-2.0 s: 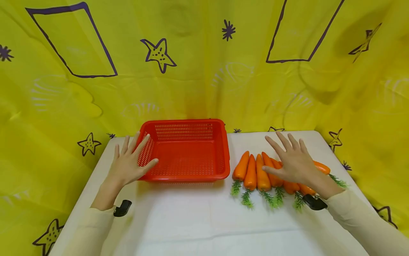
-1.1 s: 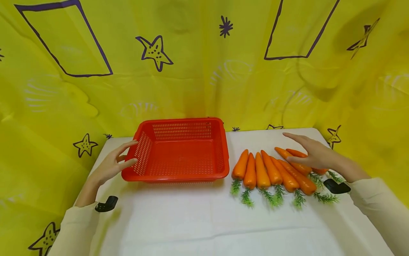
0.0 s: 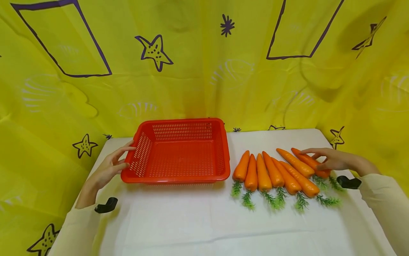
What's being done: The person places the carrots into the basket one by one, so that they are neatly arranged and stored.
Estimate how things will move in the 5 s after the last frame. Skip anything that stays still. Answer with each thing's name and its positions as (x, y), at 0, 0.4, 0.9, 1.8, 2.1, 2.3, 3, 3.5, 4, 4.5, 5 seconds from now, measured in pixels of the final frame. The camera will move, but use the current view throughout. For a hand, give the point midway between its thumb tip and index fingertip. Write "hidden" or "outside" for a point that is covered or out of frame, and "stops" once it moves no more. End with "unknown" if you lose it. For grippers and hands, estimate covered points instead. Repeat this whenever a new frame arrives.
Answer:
orange carrot with green leaves: (311, 162) (311, 162) (313, 150) (275, 124) (240, 123) (218, 124) (164, 143) (156, 153) (152, 157) stops
right hand: (309, 163) (310, 162) (310, 148) (277, 120) (243, 119) (220, 121) (164, 141) (154, 151) (151, 155) (150, 155) (155, 153)

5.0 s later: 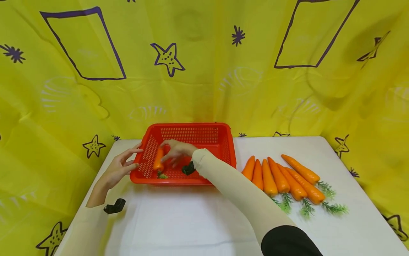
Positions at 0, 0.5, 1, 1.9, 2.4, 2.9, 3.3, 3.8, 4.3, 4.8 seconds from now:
right hand: (162, 155) (170, 154) (184, 149) (263, 139) (295, 145) (302, 152) (303, 160) (302, 166) stops

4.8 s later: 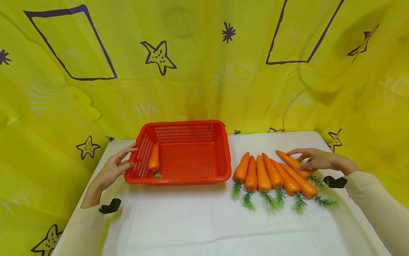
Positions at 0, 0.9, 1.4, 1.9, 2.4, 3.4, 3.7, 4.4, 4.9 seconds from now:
orange carrot with green leaves: (295, 164) (299, 155) (303, 139) (294, 131) (267, 128) (189, 141) (176, 145) (169, 156) (163, 158)
right hand: (296, 162) (297, 153) (303, 135) (295, 127) (267, 123) (188, 138) (175, 142) (167, 153) (161, 155)

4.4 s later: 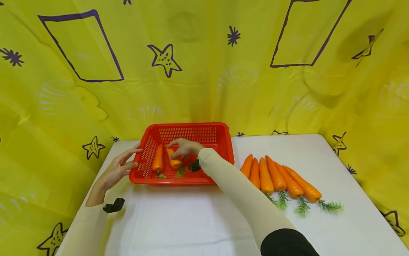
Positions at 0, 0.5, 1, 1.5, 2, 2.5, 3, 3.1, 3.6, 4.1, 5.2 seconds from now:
orange carrot with green leaves: (304, 184) (304, 184) (304, 184) (304, 184) (304, 184) (304, 184) (304, 184) (304, 184) (304, 184) (304, 184) (308, 175)
right hand: (171, 154) (166, 156) (166, 155) (175, 153) (205, 149) (251, 151) (292, 163) (295, 164) (299, 173) (299, 179) (302, 169)

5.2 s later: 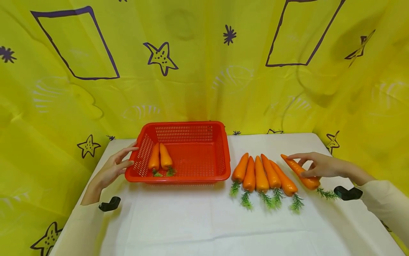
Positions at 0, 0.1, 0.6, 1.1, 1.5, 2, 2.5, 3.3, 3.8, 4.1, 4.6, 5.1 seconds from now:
orange carrot with green leaves: (302, 173) (303, 170) (302, 151) (288, 145) (255, 138) (216, 137) (189, 145) (177, 155) (174, 157) stops
right hand: (296, 167) (298, 164) (300, 143) (284, 137) (252, 131) (212, 131) (185, 140) (173, 149) (171, 152) (170, 152) (172, 152) (179, 148)

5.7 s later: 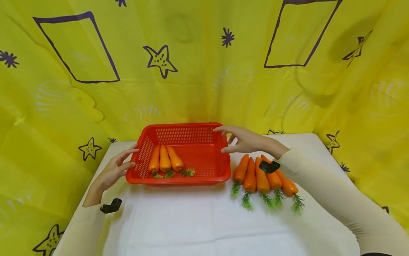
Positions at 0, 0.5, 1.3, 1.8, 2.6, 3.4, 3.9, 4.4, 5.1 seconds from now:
orange carrot with green leaves: (286, 181) (286, 181) (286, 181) (286, 181) (285, 180) (286, 180) (290, 167) (292, 149) (278, 141)
right hand: (221, 142) (270, 150) (289, 161) (283, 170) (281, 175) (282, 174) (288, 163) (293, 144) (279, 137)

